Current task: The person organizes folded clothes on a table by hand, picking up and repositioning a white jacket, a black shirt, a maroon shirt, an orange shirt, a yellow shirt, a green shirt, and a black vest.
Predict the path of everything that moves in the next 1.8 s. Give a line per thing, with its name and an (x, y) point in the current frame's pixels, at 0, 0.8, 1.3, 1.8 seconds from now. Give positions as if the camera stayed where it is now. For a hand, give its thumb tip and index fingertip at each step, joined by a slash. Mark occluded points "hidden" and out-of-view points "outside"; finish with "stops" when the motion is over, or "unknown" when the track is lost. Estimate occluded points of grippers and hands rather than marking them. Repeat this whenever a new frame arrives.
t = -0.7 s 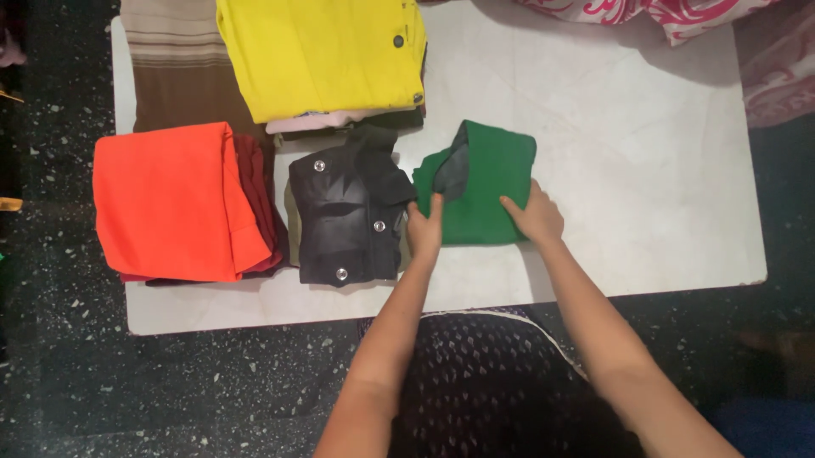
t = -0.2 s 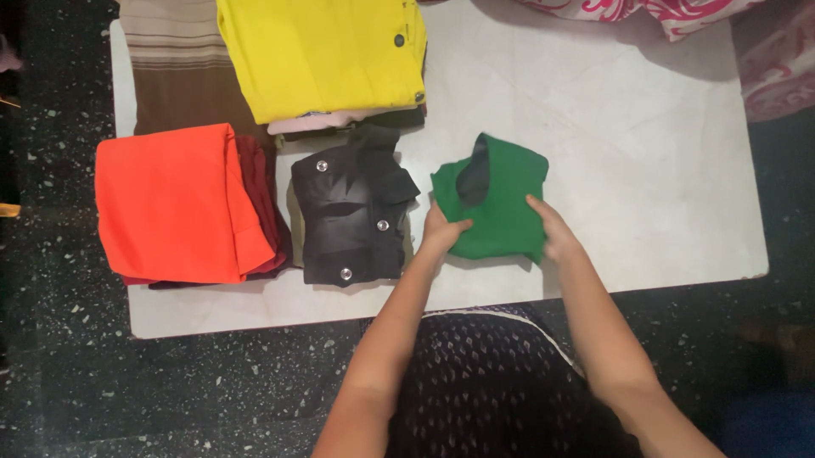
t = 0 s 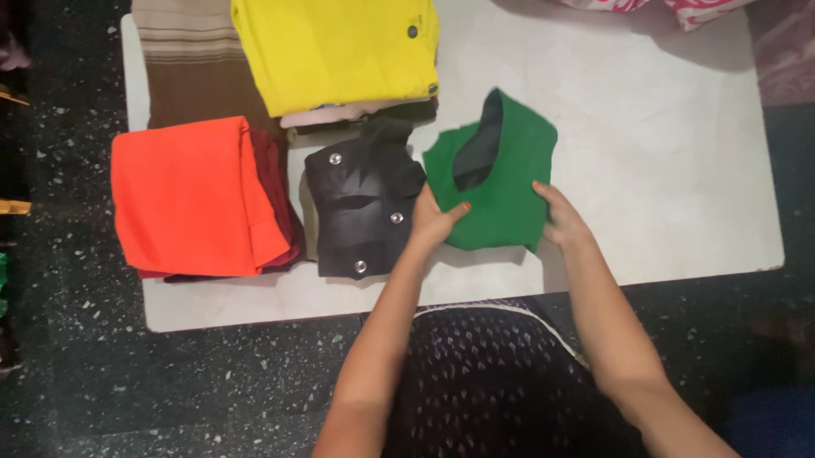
folded green shirt: (494, 176) (368, 183) (365, 185) (373, 196)
left hand: (467, 206)/(449, 178) (343, 232)/(321, 189) (376, 238)/(364, 198) (368, 219)/(363, 183)
right hand: (534, 183)/(515, 182) (399, 190)/(430, 157) (386, 200)/(420, 161) (366, 206)/(372, 171)

